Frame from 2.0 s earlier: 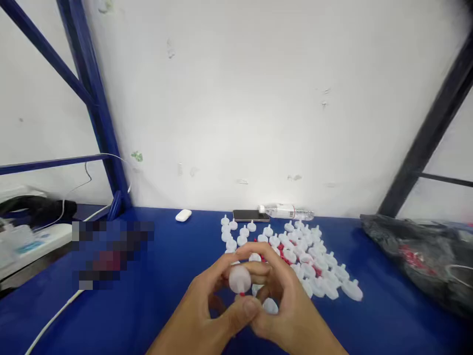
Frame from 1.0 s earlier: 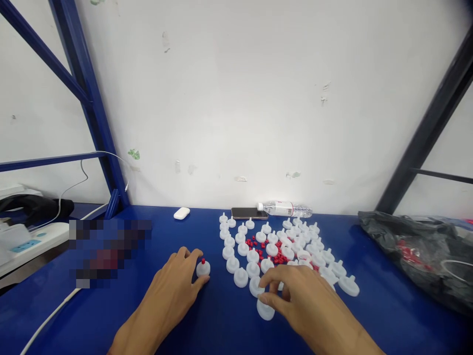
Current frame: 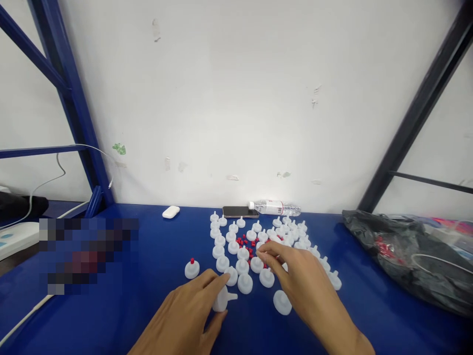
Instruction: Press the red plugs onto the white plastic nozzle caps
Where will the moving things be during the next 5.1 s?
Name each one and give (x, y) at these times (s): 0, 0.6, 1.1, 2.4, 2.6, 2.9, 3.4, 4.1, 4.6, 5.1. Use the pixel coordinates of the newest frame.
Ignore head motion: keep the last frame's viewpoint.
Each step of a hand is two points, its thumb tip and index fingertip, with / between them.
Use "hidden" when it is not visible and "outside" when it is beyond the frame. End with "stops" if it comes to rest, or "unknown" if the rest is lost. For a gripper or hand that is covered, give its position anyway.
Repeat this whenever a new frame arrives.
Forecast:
white nozzle cap: (222, 298) (229, 319) (229, 324) (228, 295) (227, 290) (226, 287) (228, 292) (231, 293) (202, 291) (188, 273)
small red plug: hidden hidden hidden (240, 275) (241, 276) (242, 277) hidden hidden (204, 282) (199, 276)
left hand: (216, 309)/(231, 283) (215, 336)/(237, 309) (215, 340)/(235, 318) (235, 304)/(241, 285) (234, 301)/(242, 278) (235, 296)/(240, 269) (240, 296)/(244, 267) (238, 294)/(245, 273) (202, 292)/(212, 285) (183, 275)/(197, 266)
right hand: (261, 255)/(257, 265) (280, 266)/(273, 270) (283, 265)/(277, 272) (234, 285)/(237, 279) (235, 284)/(238, 281) (238, 284)/(238, 281) (244, 299)/(226, 253) (230, 307)/(218, 265) (259, 248)/(257, 251) (267, 268)/(264, 272)

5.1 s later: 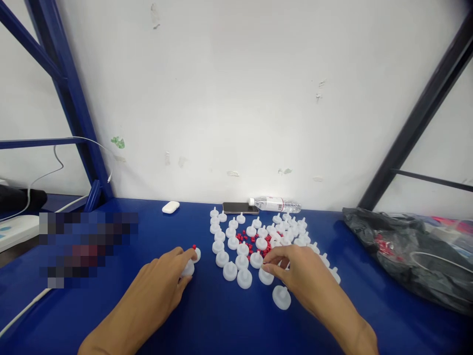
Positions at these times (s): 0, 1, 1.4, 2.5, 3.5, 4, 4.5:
white nozzle cap: (266, 275) (227, 276) (228, 275) (231, 270) (242, 282) (211, 297) (192, 283)
small red plug: (198, 270) (188, 256) stops
small red plug: hidden hidden hidden (248, 262) (244, 285) (219, 289) hidden
left hand: (183, 269)/(197, 260) (224, 285)/(232, 270) (224, 284)/(232, 273) (229, 277)/(239, 255) (233, 290)/(253, 265) (204, 304)/(219, 297) (188, 285)/(205, 274)
right hand: (267, 263)/(263, 267) (270, 260)/(264, 257) (270, 264)/(265, 267) (243, 268)/(244, 265) (235, 301)/(225, 257) (276, 270)/(275, 274) (268, 262)/(261, 271)

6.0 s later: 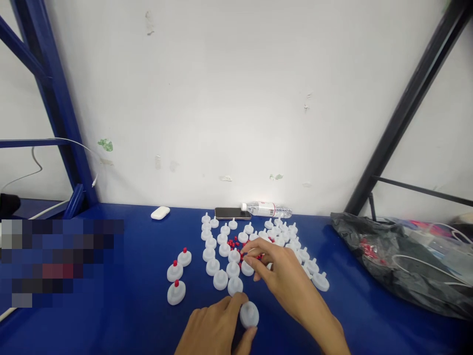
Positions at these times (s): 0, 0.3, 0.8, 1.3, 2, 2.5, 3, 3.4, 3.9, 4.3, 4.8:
white nozzle cap: (249, 315) (234, 297) (227, 285) (243, 291) (243, 295) (215, 333) (196, 308) (181, 287) stops
white nozzle cap: (247, 267) (247, 267) (247, 267) (247, 267) (247, 267) (247, 267) (250, 288) (246, 309) (244, 317) (229, 289) (224, 282)
small red plug: (242, 255) (243, 274) (246, 285) hidden hidden (221, 323) (198, 300) (181, 282) stops
left hand: (235, 323)/(245, 306) (229, 307)/(237, 295) (223, 294)/(233, 279) (231, 298)/(239, 275) (228, 299)/(239, 279) (203, 330)/(214, 327) unknown
right hand: (247, 256)/(241, 255) (238, 277)/(234, 276) (233, 286)/(230, 279) (234, 315)/(222, 263) (224, 315)/(216, 268) (255, 257)/(250, 254) (253, 278)/(249, 285) (261, 268)/(255, 266) (254, 265)/(247, 270) (238, 269)/(236, 273) (230, 287)/(229, 280)

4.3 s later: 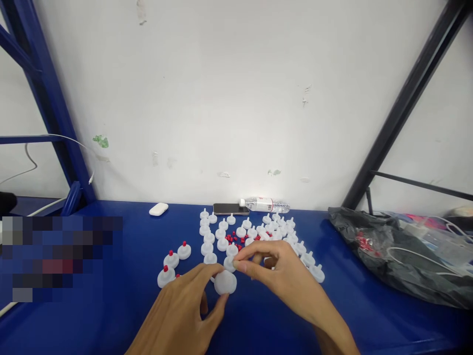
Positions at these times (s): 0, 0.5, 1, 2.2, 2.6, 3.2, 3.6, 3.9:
white nozzle cap: (225, 282) (220, 275) (228, 276) (181, 292) (179, 289) stops
white nozzle cap: (230, 281) (230, 281) (230, 281) (230, 281) (230, 281) (231, 296) (223, 289) (218, 279)
small red plug: hidden (229, 273) (231, 292) (180, 285) stops
left hand: (217, 291)/(225, 275) (218, 283)/(227, 264) (220, 286)/(229, 265) (170, 296)/(182, 287) (213, 302)/(226, 274) (226, 309)/(230, 288) (218, 293)/(224, 281) (216, 286)/(222, 275)
right hand: (235, 262)/(232, 266) (226, 280)/(225, 273) (221, 314)/(211, 257) (243, 256)/(233, 261) (248, 265)/(238, 259) (246, 267)/(243, 270) (231, 265)/(229, 267) (227, 269)/(225, 270)

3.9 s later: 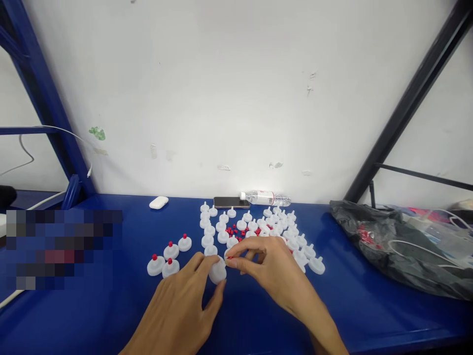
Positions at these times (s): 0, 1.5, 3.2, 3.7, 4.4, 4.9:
white nozzle cap: (217, 271) (198, 296) (180, 273) stops
white nozzle cap: (216, 264) (216, 264) hidden (209, 284) (213, 280) (216, 280)
small red plug: (226, 258) (199, 287) (182, 267) stops
left hand: (215, 278)/(221, 267) (195, 298)/(201, 293) unknown
right hand: (227, 261)/(225, 262) (244, 244)/(234, 240) (254, 253)/(246, 253) (263, 249)/(259, 249) (272, 257)/(269, 262) (272, 256)/(266, 262)

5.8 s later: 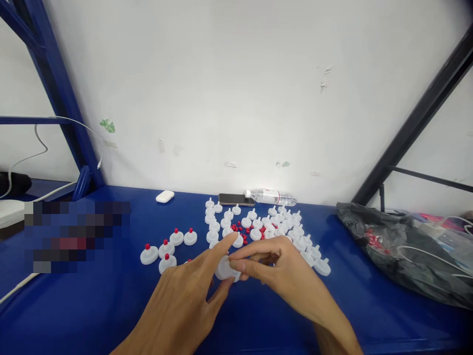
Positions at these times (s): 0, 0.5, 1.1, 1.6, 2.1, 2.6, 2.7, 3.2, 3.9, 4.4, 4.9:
white nozzle cap: (225, 268) (236, 271) (231, 274) (217, 271) (199, 263) (196, 261) (196, 261) (196, 261) hidden hidden hidden
white nozzle cap: (234, 271) (234, 271) (234, 271) (234, 271) (234, 271) (234, 271) (235, 276) (232, 263) (241, 268) (241, 269) (237, 262)
small red plug: (230, 259) (230, 268) (230, 282) (222, 260) (203, 255) (202, 255) (202, 255) hidden hidden hidden hidden
small red plug: hidden hidden hidden hidden hidden hidden hidden (237, 249) (247, 274) (244, 276) (240, 268)
left hand: (223, 268)/(236, 236) (224, 273)/(240, 251) (228, 281)/(236, 254) (217, 271)/(229, 255) (194, 265)/(207, 253) (230, 280)/(231, 257) (230, 280)/(232, 267) (233, 269)/(238, 255) (235, 268)/(241, 255) (235, 271)/(240, 259) (235, 265)/(237, 251)
right hand: (230, 262)/(228, 267) (236, 290)/(224, 240) (224, 296)/(233, 253) (252, 232)/(247, 236) (260, 250)/(253, 246) (260, 251)/(253, 260) (259, 250)/(252, 260) (240, 249)/(234, 252) (245, 278)/(229, 244) (240, 292)/(243, 254) (234, 286)/(248, 255)

